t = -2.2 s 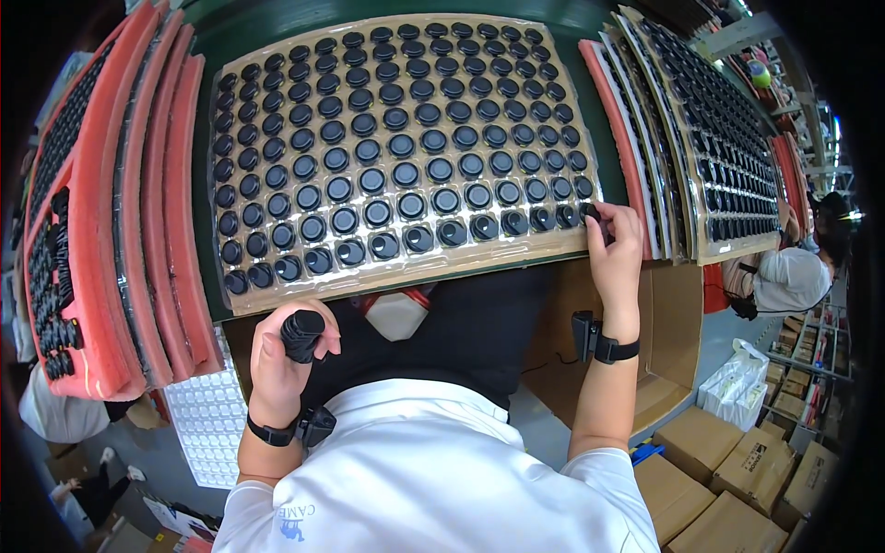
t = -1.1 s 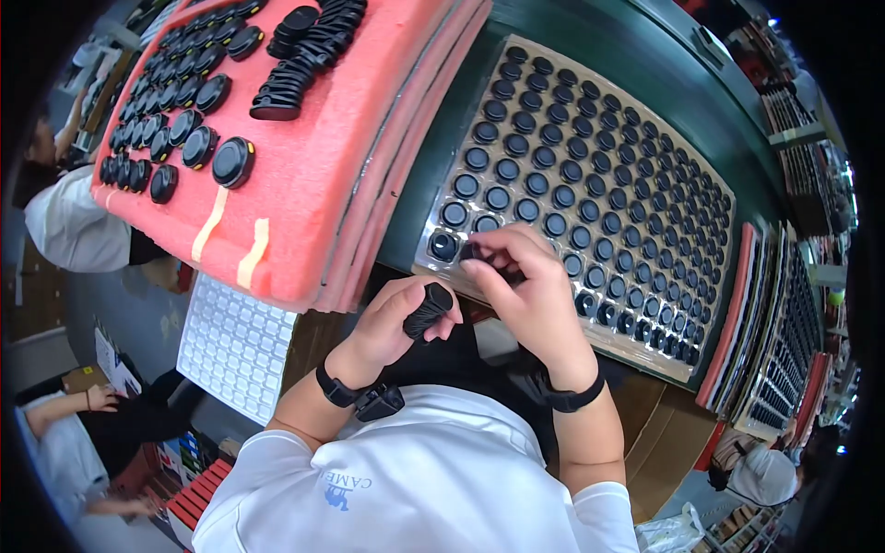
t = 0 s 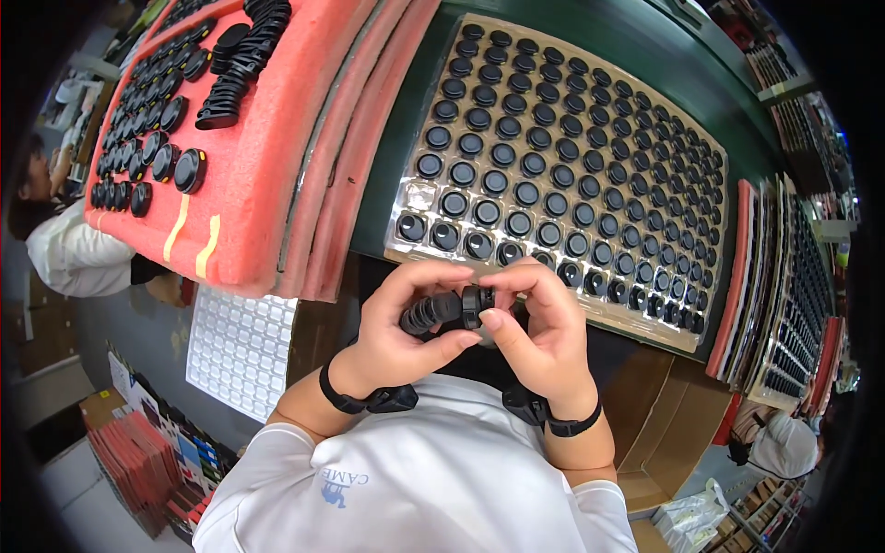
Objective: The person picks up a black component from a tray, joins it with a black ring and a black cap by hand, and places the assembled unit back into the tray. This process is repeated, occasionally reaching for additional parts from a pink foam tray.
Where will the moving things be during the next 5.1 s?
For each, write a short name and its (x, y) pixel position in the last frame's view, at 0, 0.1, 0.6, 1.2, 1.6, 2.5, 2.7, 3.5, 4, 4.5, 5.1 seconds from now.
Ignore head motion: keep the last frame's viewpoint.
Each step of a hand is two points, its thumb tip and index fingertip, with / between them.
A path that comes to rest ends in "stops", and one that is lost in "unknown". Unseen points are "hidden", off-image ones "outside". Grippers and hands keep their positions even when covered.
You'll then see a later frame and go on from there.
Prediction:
stack of black oval caps: (430, 314) (436, 323) (437, 298) (435, 317) (436, 323) (406, 299) (390, 296) (397, 290) (408, 288) (390, 276) (425, 297)
round black component: (473, 307) (479, 315) (478, 308) (476, 315) (477, 323) (456, 306) (445, 235) (421, 195) stops
round black component: (454, 203) (454, 203) (454, 203) (454, 203) (454, 203) (454, 203) (454, 203) (454, 203) (454, 203) (456, 213) (469, 313)
black oval cap with logo: (488, 300) (495, 307) (529, 309) (499, 304) (498, 325) (470, 299) (457, 230) hidden hidden hidden hidden
left hand: (471, 337)/(462, 279) (475, 343)/(468, 286) (476, 334)/(473, 281) (474, 345)/(467, 288) (472, 354)/(468, 296) (434, 329)/(437, 274) (360, 297)/(425, 296) (369, 256)/(419, 302) (389, 253)/(435, 296) (416, 280)/(434, 292) (462, 324)/(470, 295)
right hand: (484, 316)/(487, 279) (488, 319)/(496, 281) (554, 288)/(525, 287) (503, 310)/(500, 285) (507, 310)/(503, 283) (469, 321)/(474, 280) (461, 248)/(465, 220) (427, 206)/(432, 183) (446, 247)/(441, 227) (469, 221)/(475, 209) (486, 321)/(488, 296)

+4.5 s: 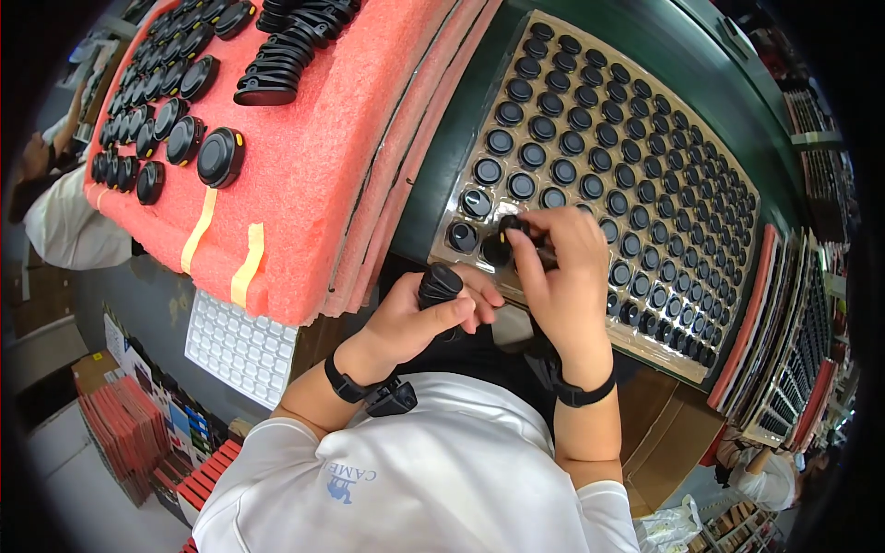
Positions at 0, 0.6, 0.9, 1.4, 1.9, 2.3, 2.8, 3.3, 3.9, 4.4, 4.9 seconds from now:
stack of black oval caps: (438, 289) (476, 317) (476, 315) (483, 351) (476, 355) (470, 351) (459, 310) (448, 301) (468, 305) (461, 305) (469, 314)
round black component: (510, 227) (520, 339) (522, 341) (519, 357) (516, 356) (512, 354) (516, 311) (508, 215) stops
round black component: (541, 231) (541, 231) (541, 231) (541, 231) (541, 231) (541, 231) (541, 231) (541, 231) (541, 231) (543, 232) (518, 323)
black oval cap with logo: hidden (537, 342) (572, 347) (539, 361) (547, 362) (529, 355) (528, 308) hidden hidden hidden hidden
left hand: (472, 300)/(480, 309) (512, 350)/(519, 317) (512, 354)/(535, 321) (511, 377)/(521, 328) (510, 383)/(523, 332) (509, 385)/(508, 322) (490, 343)/(495, 296) (418, 269)/(471, 309) (449, 264)/(490, 306) (447, 266)/(488, 309) (509, 341)/(516, 295)
right hand: (524, 238)/(532, 226) (539, 351)/(544, 326) (596, 331)/(560, 323) (552, 356)/(545, 328) (550, 356)/(545, 328) (530, 368)/(546, 321) (523, 325)/(537, 297) (511, 222)/(524, 205) (489, 293)/(491, 269) (559, 240)/(561, 221) (527, 335)/(541, 311)

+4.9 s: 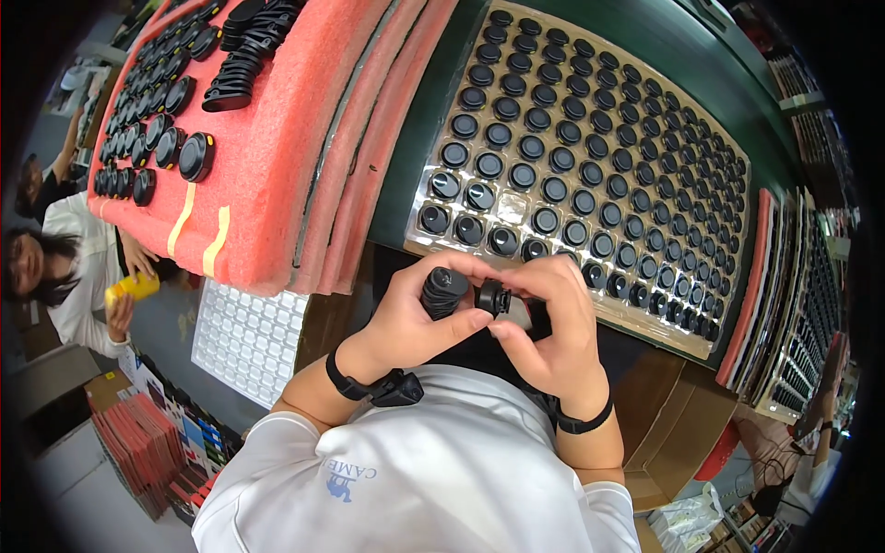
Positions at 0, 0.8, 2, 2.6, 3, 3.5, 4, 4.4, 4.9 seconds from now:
stack of black oval caps: (442, 292) (441, 305) (426, 330) (431, 315) (424, 286) (428, 303) (440, 308) (425, 313) (428, 313)
round black component: (491, 297) (484, 320) (473, 339) (472, 330) (497, 254) (516, 205) stops
round black component: (545, 221) (545, 221) (545, 221) (545, 221) hidden hidden hidden (550, 220) (474, 327)
black oval cap with logo: (505, 299) (544, 326) (491, 339) (489, 330) (508, 251) hidden hidden hidden hidden
left hand: (485, 317)/(489, 271) (464, 321)/(499, 285) (469, 361)/(476, 316) (457, 337)/(471, 309) (433, 283)/(467, 293) (400, 255)/(455, 307) (418, 254)/(466, 305) (407, 270)/(467, 302) (460, 329)/(478, 304)
right hand: (500, 309)/(511, 282) (561, 316)/(539, 292) (503, 342)/(490, 311) (484, 349)/(495, 312) (508, 271)/(509, 242) (521, 206)/(530, 190) (487, 270)/(484, 249) (557, 228)/(567, 211) (497, 348)/(495, 328)

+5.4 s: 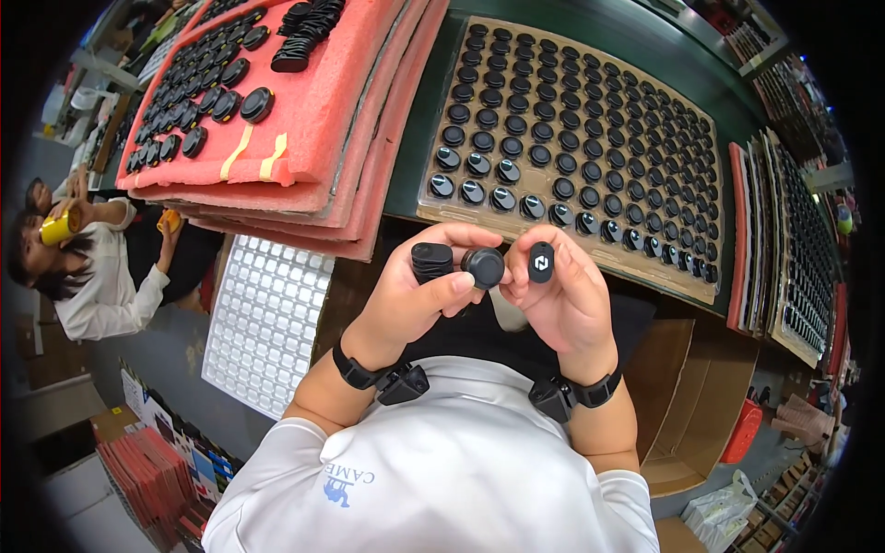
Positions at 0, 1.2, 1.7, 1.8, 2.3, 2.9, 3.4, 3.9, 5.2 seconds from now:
stack of black oval caps: (431, 261) (454, 293) (459, 279) (461, 272) (472, 232) (470, 234) (486, 245) (489, 255) (515, 254)
round black component: (483, 267) (497, 286) (503, 270) (503, 263) (511, 226) (537, 183) stops
round black component: (563, 188) (563, 188) (563, 188) (563, 188) (563, 188) (563, 188) (563, 188) (563, 188) (558, 265)
black oval cap with logo: (541, 261) (527, 282) (519, 273) (517, 266) (522, 229) hidden hidden hidden hidden
left hand: (469, 281)/(489, 242) (495, 314)/(496, 265) (501, 300)/(498, 249) (503, 292)/(500, 242) (512, 243)/(503, 216) (442, 191)/(495, 251) (470, 204)/(509, 258) (483, 217)/(508, 268) (554, 278)/(551, 247)
right hand: (568, 248)/(521, 239) (525, 272)/(513, 249) (543, 260)/(529, 233) (525, 273)/(524, 236) (522, 244)/(530, 216) (542, 192)/(548, 174) (501, 252)/(498, 220) (564, 214)/(572, 191) (580, 280)/(587, 252)

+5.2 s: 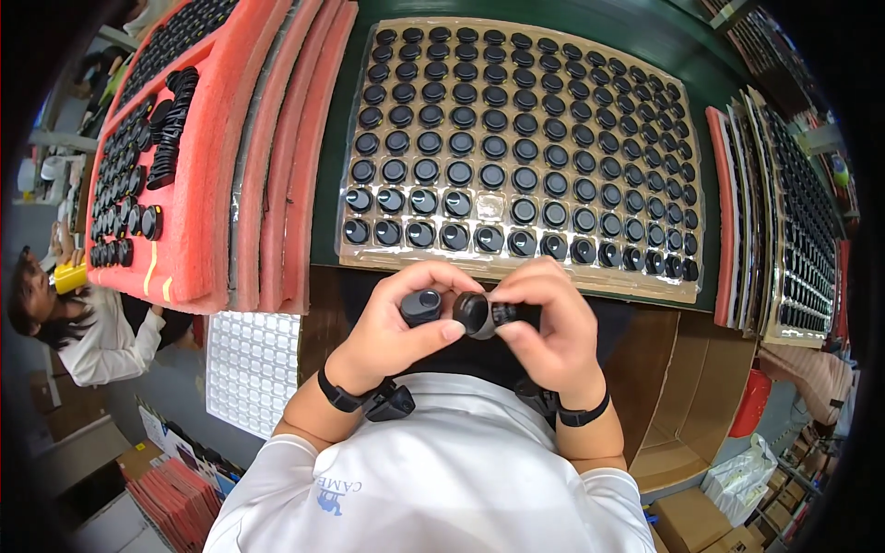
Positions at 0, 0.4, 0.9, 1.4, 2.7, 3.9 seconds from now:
stack of black oval caps: (422, 307) (423, 296) (430, 320) (420, 326) (411, 316) (384, 318)
round black component: (472, 311) (470, 301) (472, 309) (467, 313) (461, 303) (489, 208)
black oval cap with logo: (503, 314) (519, 292) (489, 305) (508, 306) (473, 297) hidden
left hand: (464, 329)/(468, 287) (449, 316)/(474, 278) (469, 334)/(466, 286) (464, 345)/(460, 292) (456, 334)/(445, 276) (320, 323)/(441, 296)
right hand: (495, 329)/(501, 296) (551, 282)/(501, 269) (502, 309)/(490, 277) (513, 302)/(489, 279) (484, 311)/(480, 273) (497, 228)/(501, 199)

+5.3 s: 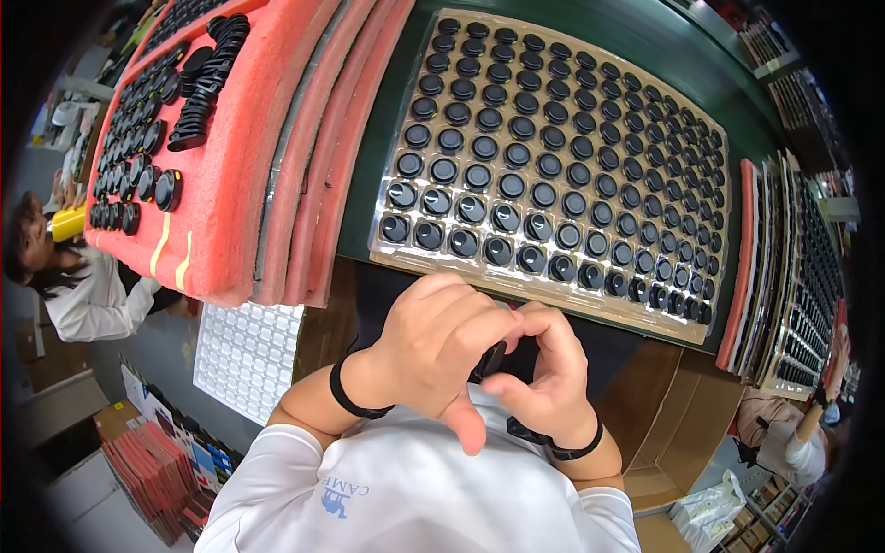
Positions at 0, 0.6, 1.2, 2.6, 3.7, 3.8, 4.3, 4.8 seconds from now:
stack of black oval caps: (488, 361) (464, 328) (436, 338) (447, 320) (451, 342) (455, 346) (445, 338) (451, 322)
round black component: (568, 235) (568, 235) (570, 235) (502, 327) (501, 339) (505, 341) (498, 334) (503, 317)
black oval cap with logo: hidden (535, 303) (580, 241) (551, 327) (542, 338) (519, 339) (513, 336) (516, 317)
left hand: (477, 458)/(514, 315) (473, 340)/(490, 310) (462, 337)/(473, 343) (493, 349)/(503, 301) (491, 367)/(503, 318) (494, 366)/(504, 318) (488, 364)/(491, 309) (496, 341)/(500, 288)
right hand: (481, 381)/(506, 339) (535, 321)/(543, 290) (580, 244)/(583, 224) (582, 317)/(539, 301) (541, 335)/(534, 310) (542, 333)/(534, 307) (533, 346)/(531, 300) (511, 336)/(526, 302)

